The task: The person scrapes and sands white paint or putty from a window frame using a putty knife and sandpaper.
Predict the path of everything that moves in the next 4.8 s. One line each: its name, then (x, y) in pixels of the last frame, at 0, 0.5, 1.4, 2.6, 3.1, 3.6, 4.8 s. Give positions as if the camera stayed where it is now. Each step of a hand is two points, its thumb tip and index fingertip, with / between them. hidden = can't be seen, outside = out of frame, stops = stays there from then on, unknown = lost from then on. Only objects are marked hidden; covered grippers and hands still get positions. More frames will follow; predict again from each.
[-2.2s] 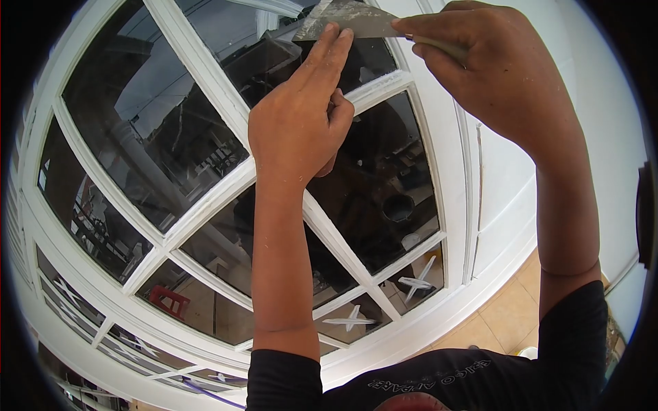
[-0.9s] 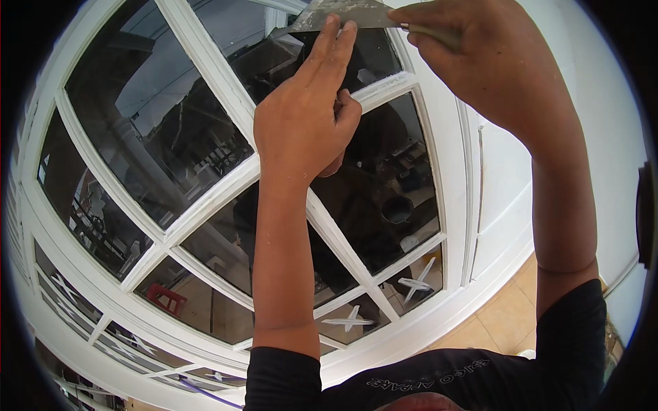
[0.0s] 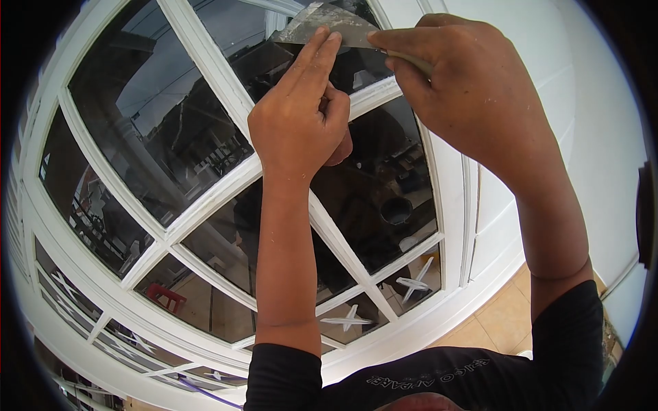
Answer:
metal putty knife: (356, 32) (365, 23) (368, 24) (295, 72) (298, 69) (293, 69) (417, 221)
reddish-brown sandpaper piece: (340, 150) (335, 160) (341, 144) (279, 194) (280, 196) (279, 196) (290, 237)
left hand: (325, 86)/(340, 38) (332, 94)/(345, 30) (321, 91)/(335, 46) (274, 126)/(278, 65) (277, 129)/(282, 69) (277, 127)/(282, 68) (340, 162)/(336, 138)
right hand: (401, 60)/(387, 43) (417, 42)/(403, 34) (424, 60)/(406, 39) (323, 111)/(332, 92) (327, 107)/(339, 89) (330, 130)/(333, 99) (451, 269)/(451, 244)

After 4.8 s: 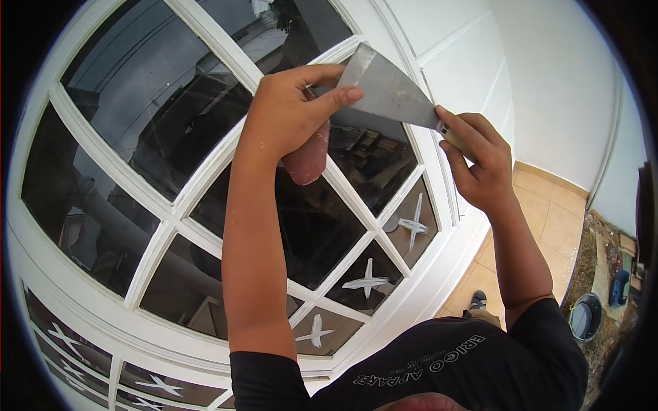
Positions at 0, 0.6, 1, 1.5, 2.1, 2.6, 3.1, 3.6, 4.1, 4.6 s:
metal putty knife: (406, 103) (426, 98) (308, 30) (301, 29) (296, 22) (293, 26) (293, 26) (290, 19) (295, 16) (298, 21)
reddish-brown sandpaper piece: (307, 159) (313, 151) (291, 135) (289, 140) stops
left hand: (339, 76)/(329, 69) (336, 66)/(327, 67) (287, 74)/(298, 35) (289, 84)/(296, 40) (288, 83)/(298, 37) (286, 82)/(295, 39) (280, 83)/(289, 42) stops
right hand: (445, 140)/(436, 107) (462, 140)/(455, 108) (341, 62)/(325, 42) (334, 57)/(317, 38) (329, 62)/(313, 36) (325, 66)/(311, 39) (324, 61)/(315, 40) (321, 58)/(316, 43) (326, 52)/(320, 41) (328, 44)/(318, 31)

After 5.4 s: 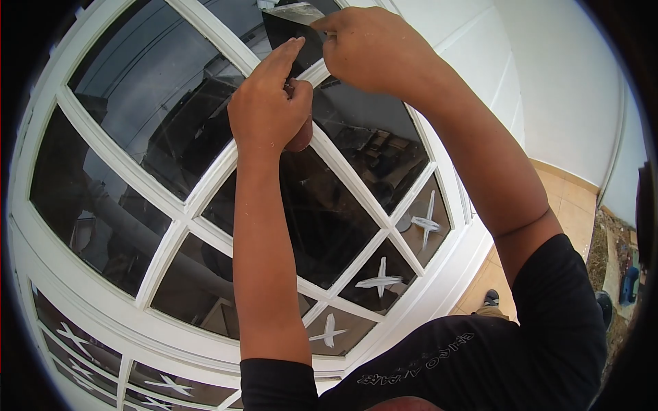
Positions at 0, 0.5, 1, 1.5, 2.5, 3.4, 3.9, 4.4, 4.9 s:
metal putty knife: (305, 15) (300, 12) (291, 19) (293, 22) (282, 23) (279, 22) (309, 21) (524, 184) (553, 236)
reddish-brown sandpaper piece: (301, 137) (300, 136) (301, 134) (301, 131) (300, 132) (301, 131) (299, 132) (306, 135) (301, 103)
left hand: (293, 83)/(301, 39) (293, 82)/(300, 39) (291, 82)/(297, 53) (286, 80)/(293, 59) (289, 79)/(291, 67) (294, 75)/(290, 67) (286, 81)/(292, 68) (281, 88)/(288, 71) (297, 24)/(255, 16)
right hand: (337, 40)/(325, 26) (337, 48)/(326, 35) (317, 66)/(315, 48) (320, 66)/(315, 45) (303, 67)/(308, 55) (298, 70)/(299, 59) (355, 47)/(340, 28) (543, 284)/(547, 277) (554, 254)/(555, 250)

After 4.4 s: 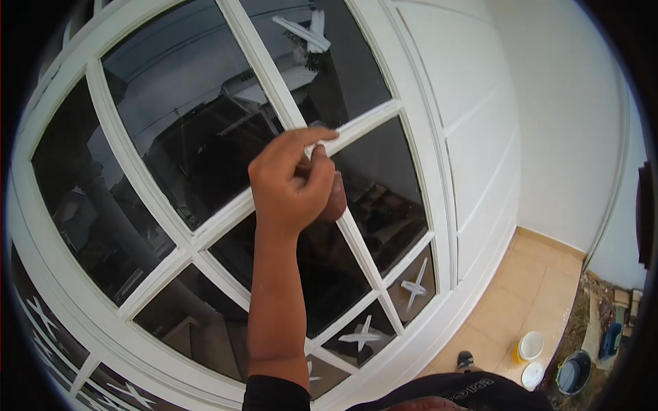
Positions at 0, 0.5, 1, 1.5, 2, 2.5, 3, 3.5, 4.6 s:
metal putty knife: (514, 258) (535, 303) hidden hidden hidden (523, 312) (503, 290) (523, 313) (541, 307)
reddish-brown sandpaper piece: (334, 200) (329, 162) hidden hidden hidden (454, 328) (474, 278) (474, 301) (490, 291)
left hand: (320, 148)/(331, 133) (342, 80)/(304, 59) (368, 88)/(316, 62) (359, 92)/(298, 71) (464, 205)/(449, 194) (447, 325)/(441, 324) (470, 287)/(462, 272) (473, 309)/(466, 296) (489, 287)/(489, 288)
right hand: (521, 348)/(525, 341) (534, 320)/(536, 316) (539, 314)/(539, 312) (550, 319)/(549, 318) (543, 326)/(542, 326) (531, 315)/(530, 316) (529, 286)/(528, 292) (526, 330)/(530, 322) (551, 318)/(552, 311)

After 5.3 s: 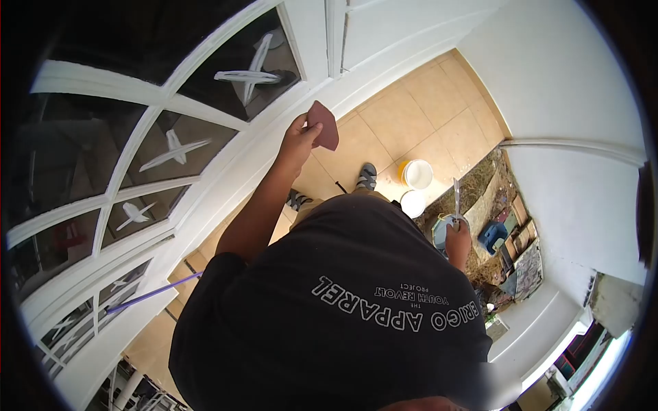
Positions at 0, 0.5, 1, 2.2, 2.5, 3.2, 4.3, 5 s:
metal putty knife: (456, 200) (343, 95) (258, 118) hidden hidden hidden hidden hidden
reddish-brown sandpaper piece: (323, 126) (268, 151) (211, 191) hidden hidden hidden hidden hidden
left hand: (322, 123)/(320, 115) (259, 154)/(258, 149) (208, 192)/(206, 181) unknown
right hand: (446, 222)/(456, 215) (359, 134)/(350, 121) (280, 156)/(277, 149) unknown

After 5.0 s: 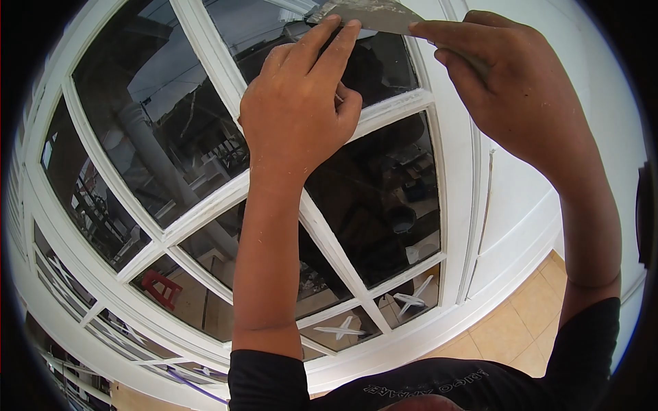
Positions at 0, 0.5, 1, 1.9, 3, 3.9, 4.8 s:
metal putty knife: (389, 17) (384, 15) (368, 2) (378, 7) (368, 3) (366, 29) (357, 36)
left hand: (326, 83)/(352, 26) (325, 82)/(347, 23) (325, 81)/(340, 16) (327, 82)/(350, 24) (331, 81)/(343, 21) (322, 77)/(342, 31) (328, 86)/(334, 39)
right hand: (450, 61)/(434, 40) (446, 54)/(428, 34) (437, 42)/(414, 23) (444, 41)/(418, 23) (426, 29)/(400, 13) (423, 63)/(399, 45) (406, 87)/(389, 64)

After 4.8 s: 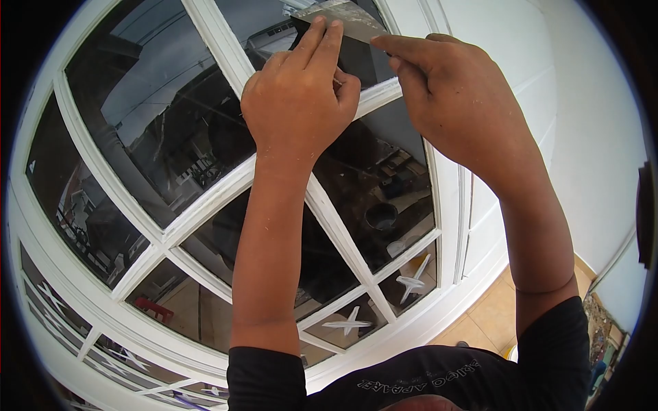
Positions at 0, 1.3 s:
metal putty knife: (360, 26) (344, 34)
right hand: (406, 64)/(388, 48) (386, 67)/(371, 51)

